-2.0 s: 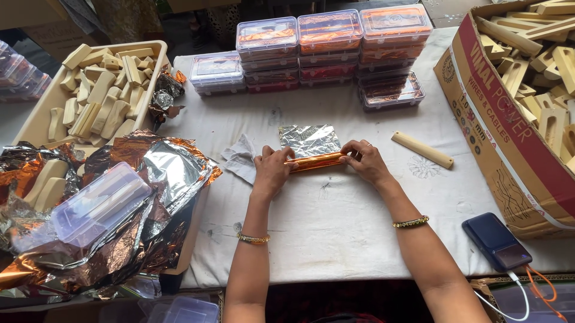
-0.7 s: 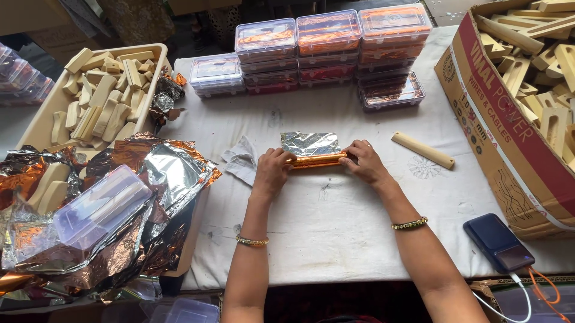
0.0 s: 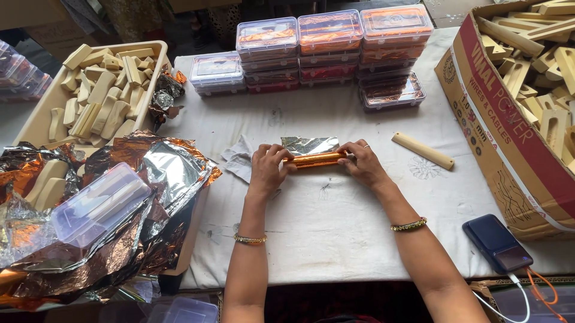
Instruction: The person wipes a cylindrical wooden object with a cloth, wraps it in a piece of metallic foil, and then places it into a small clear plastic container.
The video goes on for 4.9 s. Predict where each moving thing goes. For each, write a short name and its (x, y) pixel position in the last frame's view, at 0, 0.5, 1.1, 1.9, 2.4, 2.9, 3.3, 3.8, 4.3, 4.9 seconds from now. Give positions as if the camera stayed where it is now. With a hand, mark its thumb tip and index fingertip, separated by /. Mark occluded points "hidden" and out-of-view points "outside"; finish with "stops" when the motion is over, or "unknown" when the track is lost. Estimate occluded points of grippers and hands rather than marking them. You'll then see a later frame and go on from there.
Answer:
left hand: (294, 166)/(291, 157) (292, 168)/(290, 154) (293, 169)/(291, 157) (293, 163)/(291, 152) (294, 161)/(290, 152) (292, 151)/(289, 146) (299, 153)/(296, 152) (303, 170)/(302, 156) stops
right hand: (337, 163)/(337, 152) (340, 165)/(338, 150) (341, 162)/(339, 152) (337, 158)/(337, 147) (334, 156)/(339, 148) (333, 155)/(339, 153) (333, 156)/(339, 154) (330, 159)/(332, 145) (322, 160)/(318, 152) (321, 159)/(318, 151)

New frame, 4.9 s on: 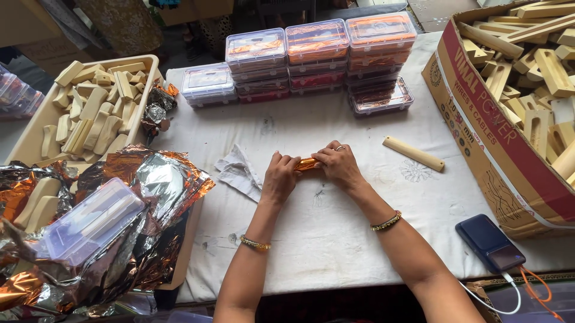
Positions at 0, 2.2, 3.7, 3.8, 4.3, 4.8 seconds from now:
wooden cylinder wrapped in copper foil: (306, 164) (297, 151) (288, 147) (288, 146) (289, 147) (264, 132)
left hand: (301, 173)/(299, 158) (287, 162)/(280, 154) (280, 158)/(271, 151) (280, 158)/(272, 151) (279, 159)/(272, 152) (256, 150)/(250, 143)
right hand: (316, 163)/(312, 155) outside (342, 146)/(345, 136) (341, 148)/(343, 137) (339, 152)/(332, 127) (337, 137)/(340, 134)

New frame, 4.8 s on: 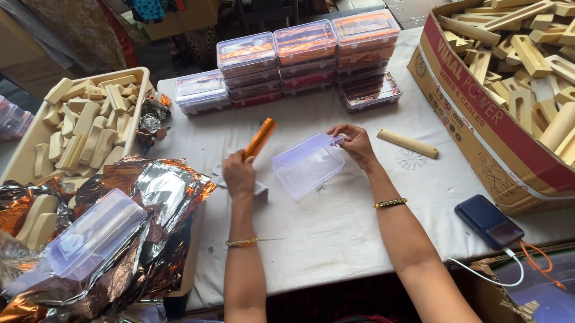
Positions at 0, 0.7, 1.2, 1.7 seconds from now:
wooden cylinder wrapped in copper foil: (258, 140) (306, 159) (324, 165) (328, 184)
clear plastic container with hinged lid: (309, 167) (319, 163) stops
left hand: (252, 159)/(246, 152) (288, 168)/(288, 154) (307, 172)/(307, 163) (310, 191)/(310, 184)
right hand: (330, 140)/(333, 137) (343, 127)/(339, 128) stops

